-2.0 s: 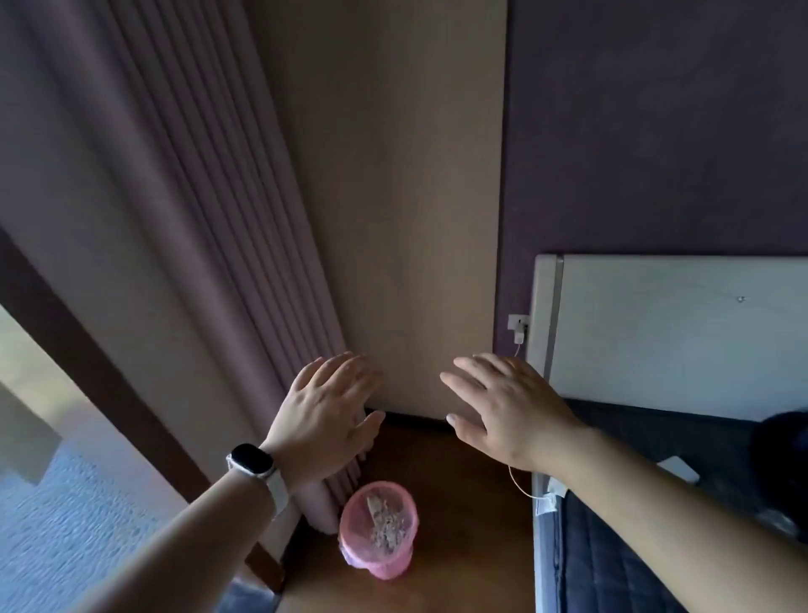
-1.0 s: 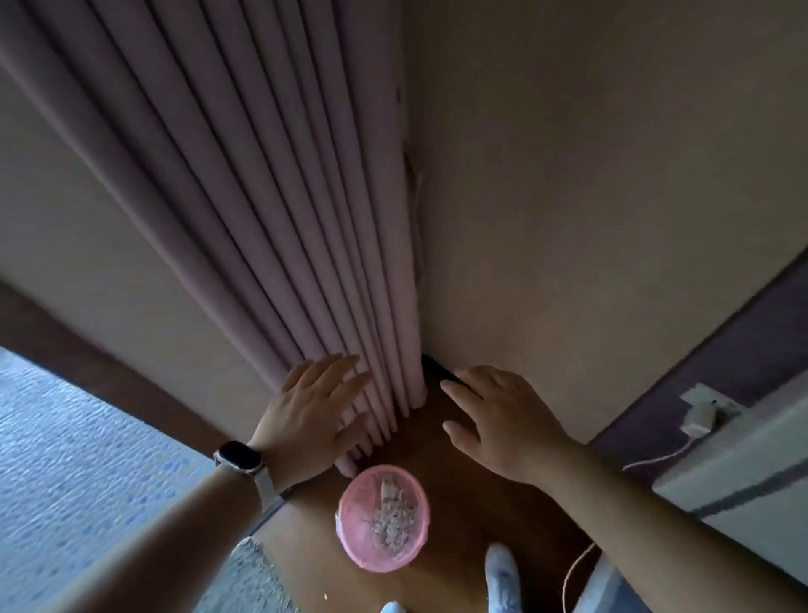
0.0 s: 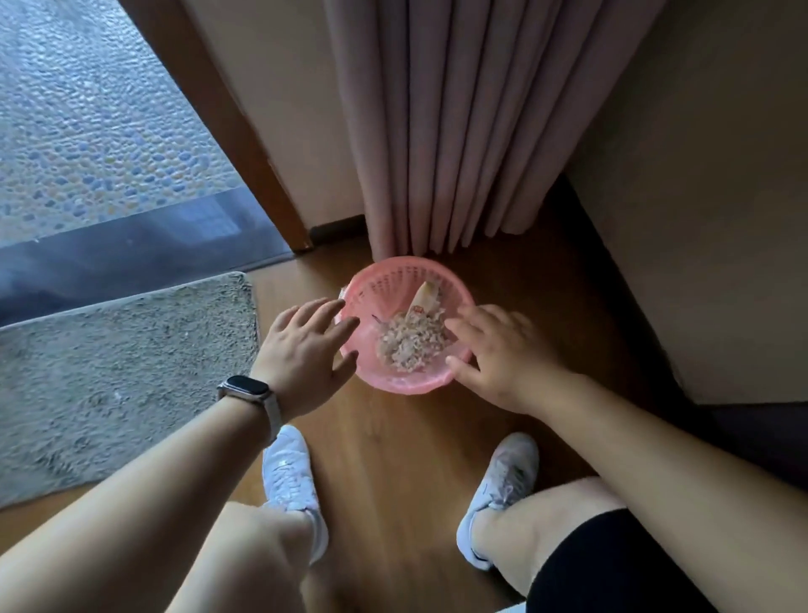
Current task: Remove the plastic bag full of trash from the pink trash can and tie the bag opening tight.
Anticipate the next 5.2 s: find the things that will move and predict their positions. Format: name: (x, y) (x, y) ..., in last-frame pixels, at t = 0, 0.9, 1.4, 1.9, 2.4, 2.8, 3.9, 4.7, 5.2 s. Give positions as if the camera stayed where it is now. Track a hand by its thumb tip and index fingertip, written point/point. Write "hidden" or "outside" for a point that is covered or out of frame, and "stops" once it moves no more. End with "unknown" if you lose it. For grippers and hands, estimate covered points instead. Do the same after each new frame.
translucent white plastic trash bag: (409, 332) (409, 334) (408, 334) (409, 335) (409, 339) (416, 349) (417, 350) (402, 348) (388, 354)
pink plastic trash can: (407, 325) (407, 325) (406, 326) (406, 327) (407, 334) (414, 343) (415, 344) (398, 344) (382, 353)
left hand: (354, 357)/(352, 324) (344, 317)/(337, 309) (343, 303)/(345, 313) (340, 301)/(337, 312) (344, 302)/(338, 313) (350, 321)/(346, 330) (342, 306)/(340, 314) (328, 303)/(325, 314) (375, 303)/(370, 304)
right hand: (448, 356)/(447, 314) (466, 329)/(480, 307) (465, 323)/(472, 337) (467, 325)/(470, 335) (464, 334)/(472, 343) (454, 332)/(465, 341) (467, 322)/(480, 326) (461, 322)/(465, 321) (433, 327)/(432, 315)

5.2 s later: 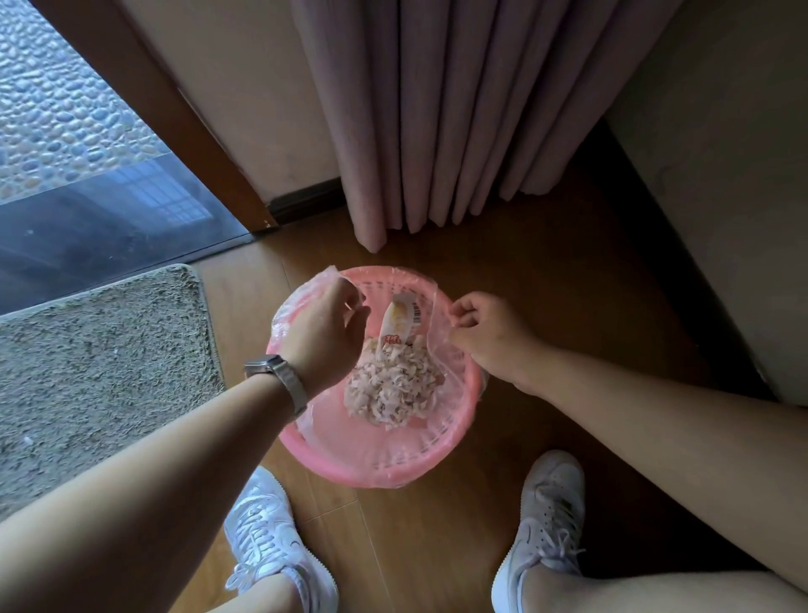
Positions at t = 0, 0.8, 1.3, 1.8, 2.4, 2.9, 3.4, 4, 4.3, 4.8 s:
translucent white plastic trash bag: (385, 377) (390, 387) (393, 406) (373, 475) (301, 536) (343, 453) (364, 492) (366, 473) (384, 436) (407, 450)
pink plastic trash can: (377, 377) (378, 384) (377, 386) (369, 418) stops
left hand: (362, 304)/(354, 305) (355, 326)/(354, 322) (319, 409)/(325, 403) (284, 402)/(294, 384) (242, 377)/(261, 363) (308, 289)/(318, 273) (387, 367)/(400, 308) (338, 286)/(340, 306) (318, 272)/(317, 303) (417, 344)/(359, 336)
right hand: (449, 332)/(448, 315) (460, 331)/(454, 335) (477, 386)/(485, 393) (451, 410)/(452, 403) (315, 406)/(295, 319) (328, 324)/(327, 228) (363, 368)/(313, 322) (378, 284)/(371, 303) (455, 226)/(439, 239) (439, 246)/(436, 244)

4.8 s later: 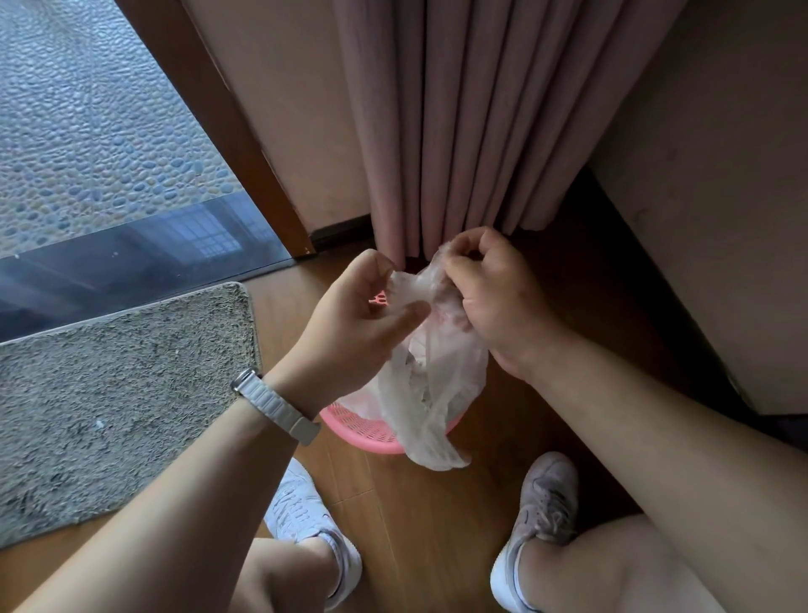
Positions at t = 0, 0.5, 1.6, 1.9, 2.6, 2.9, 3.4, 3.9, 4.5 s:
translucent white plastic trash bag: (423, 373) (420, 370) (411, 370) (411, 374) (395, 365) (408, 360) (410, 319) (417, 332) (421, 348)
left hand: (431, 303)/(398, 295) (412, 291)/(390, 294) (412, 307)/(397, 257) (416, 297)/(412, 276) (405, 299)/(396, 276) (396, 294)/(404, 268) (332, 264)/(335, 267) (353, 264)/(357, 271) (409, 292)/(409, 285)
right hand: (446, 251)/(444, 250) (417, 283)/(403, 299) (399, 304)/(395, 280) (412, 314)/(408, 282) (418, 293)/(410, 287) (428, 284)/(429, 287) (478, 247)/(476, 253) (490, 250)/(487, 256) (405, 294)/(399, 270)

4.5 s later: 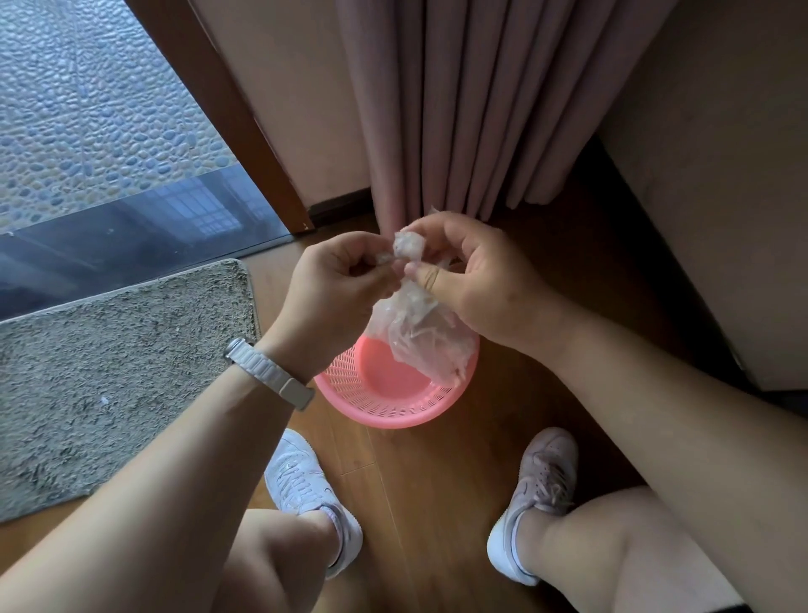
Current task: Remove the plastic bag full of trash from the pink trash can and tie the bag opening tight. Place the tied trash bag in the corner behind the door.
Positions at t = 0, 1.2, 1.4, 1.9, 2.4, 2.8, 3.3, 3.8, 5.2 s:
translucent white plastic trash bag: (420, 322) (482, 38) hidden hidden hidden hidden hidden hidden hidden
left hand: (409, 264)/(408, 256) outside unknown
right hand: (404, 267)/(397, 241) (484, 115)/(513, 57) unknown

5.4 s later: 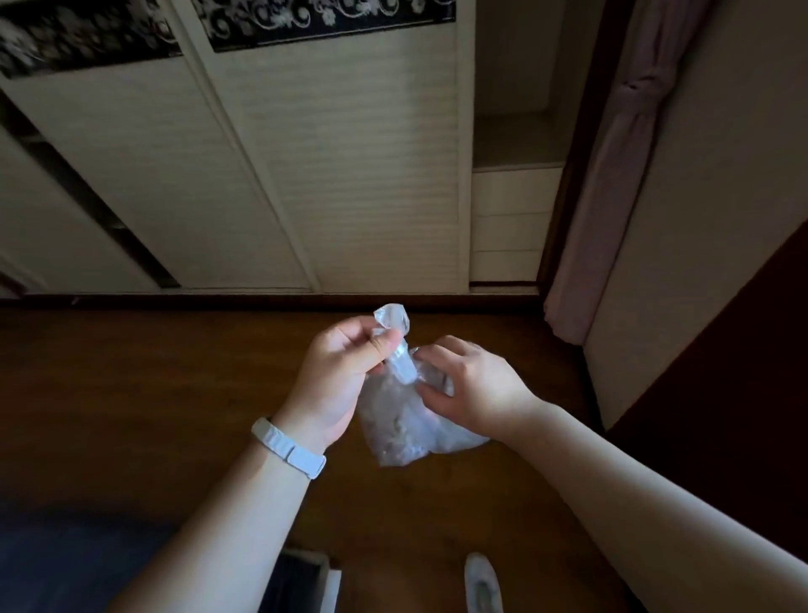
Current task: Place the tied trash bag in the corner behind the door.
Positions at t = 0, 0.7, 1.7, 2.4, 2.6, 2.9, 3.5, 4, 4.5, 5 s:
translucent white plastic trash bag: (404, 411) (280, 263) (139, 184) (39, 213) outside outside outside outside outside outside
left hand: (397, 336)/(402, 335) (261, 199)/(264, 209) (115, 142)/(120, 153) outside/(4, 186) outside outside outside outside outside outside
right hand: (418, 390)/(413, 356) (297, 257)/(293, 244) (151, 187)/(147, 183) (44, 214)/(40, 212) outside outside outside outside outside outside

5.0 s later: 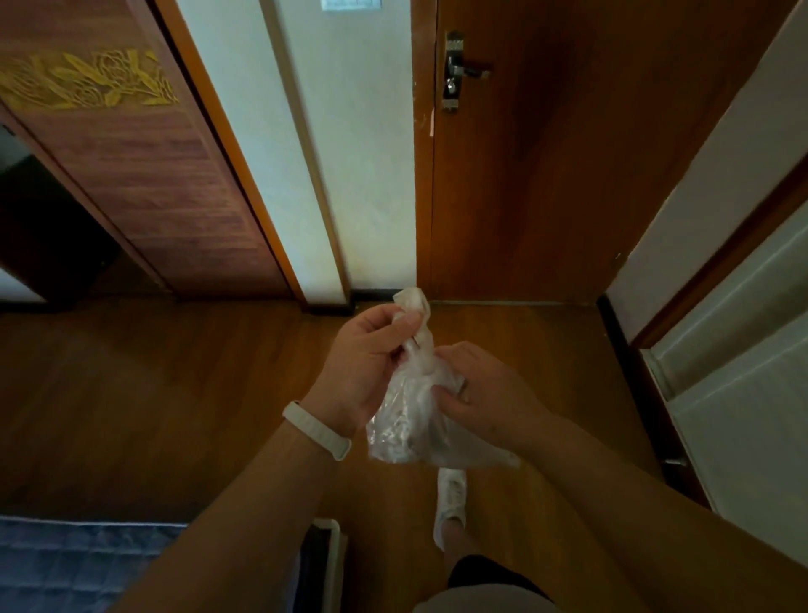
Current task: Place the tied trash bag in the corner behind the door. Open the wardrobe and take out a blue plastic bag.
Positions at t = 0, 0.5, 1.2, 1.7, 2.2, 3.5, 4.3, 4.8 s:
translucent white plastic trash bag: (413, 409) (375, 292) (360, 247) (366, 270) (376, 302) (389, 308) (389, 308) hidden
left hand: (420, 320)/(421, 323) (377, 187)/(379, 196) (343, 152)/(344, 162) (363, 202)/(367, 206) (374, 258)/(376, 260) (364, 227)/(368, 217) (411, 150)/(422, 140) (605, 192)/(628, 177)
right hand: (427, 385)/(427, 349) (383, 236)/(381, 226) (354, 196)/(358, 191) (367, 233)/(370, 230) (377, 276)/(378, 270) (380, 227)/(387, 222) (438, 153)/(458, 155) (646, 211)/(682, 215)

